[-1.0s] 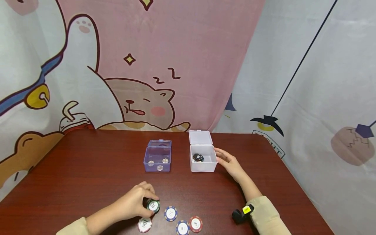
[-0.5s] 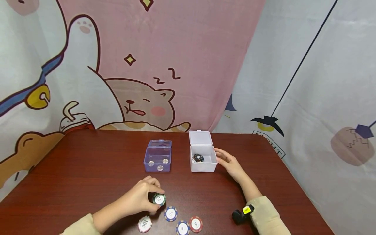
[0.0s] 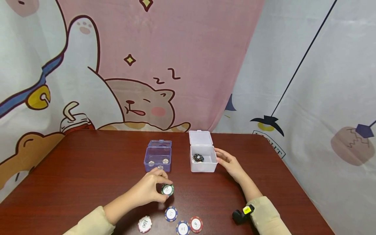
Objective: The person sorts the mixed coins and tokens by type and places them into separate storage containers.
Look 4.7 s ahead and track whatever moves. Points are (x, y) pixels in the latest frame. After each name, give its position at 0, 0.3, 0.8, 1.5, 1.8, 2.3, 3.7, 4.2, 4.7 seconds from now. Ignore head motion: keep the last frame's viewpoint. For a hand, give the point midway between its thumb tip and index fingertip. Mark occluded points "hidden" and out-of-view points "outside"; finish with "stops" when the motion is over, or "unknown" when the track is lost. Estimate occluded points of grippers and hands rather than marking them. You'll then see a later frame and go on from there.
green poker chip: (167, 190) (174, 182) (186, 172) (198, 159) (198, 154) (199, 154) (195, 156) stops
left hand: (174, 191) (180, 183) (191, 174) (203, 161) (204, 156) (206, 155) (209, 154) (199, 166) (187, 186)

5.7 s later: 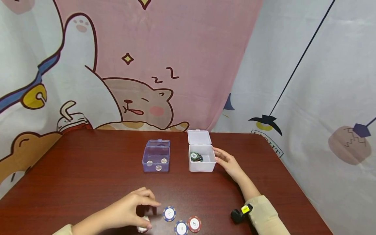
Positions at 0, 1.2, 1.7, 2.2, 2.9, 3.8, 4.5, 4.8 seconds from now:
white poker chip: (143, 225) (143, 225) (143, 225) (143, 223) (150, 208) (168, 183) (183, 166) (189, 161)
left hand: (161, 217) (150, 230) (149, 231) (149, 228) (157, 212) (175, 185) (191, 168) (195, 162)

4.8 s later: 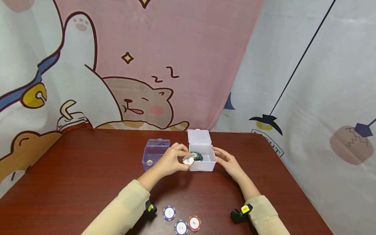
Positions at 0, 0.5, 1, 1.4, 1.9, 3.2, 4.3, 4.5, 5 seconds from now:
white poker chip: (189, 161) (193, 153) (195, 152) (195, 152) hidden hidden hidden hidden hidden
left hand: (195, 161) (200, 153) (203, 152) (202, 152) (202, 151) (194, 180) (182, 206) (180, 211) (178, 217)

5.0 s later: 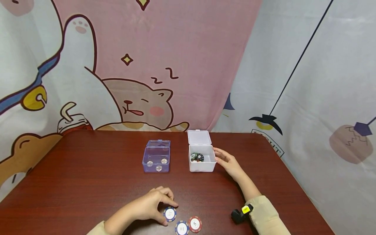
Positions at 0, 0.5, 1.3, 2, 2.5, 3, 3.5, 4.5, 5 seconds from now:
blue poker chip: (170, 214) (169, 214) (169, 211) (177, 192) (184, 179) (191, 167) (193, 159) (196, 153) (194, 159)
left hand: (178, 217) (176, 219) (176, 214) (184, 194) (191, 181) (197, 169) (200, 159) (202, 152) (202, 152)

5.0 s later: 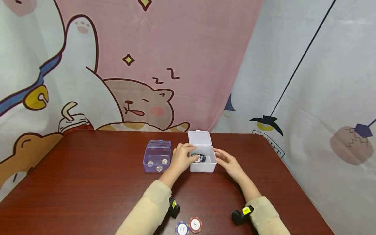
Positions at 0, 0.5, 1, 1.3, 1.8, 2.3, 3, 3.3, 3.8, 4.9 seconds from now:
left hand: (202, 152) (201, 154) (203, 168) (205, 179) (204, 203) (204, 219) (203, 227) (202, 229) (203, 230) (203, 222)

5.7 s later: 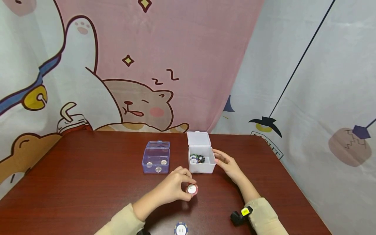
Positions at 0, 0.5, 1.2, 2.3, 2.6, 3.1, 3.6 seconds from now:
red poker chip: (192, 189) (194, 172) (196, 156) stops
left hand: (198, 190) (201, 175) (202, 158) (202, 155) (203, 154) (201, 156) (202, 172)

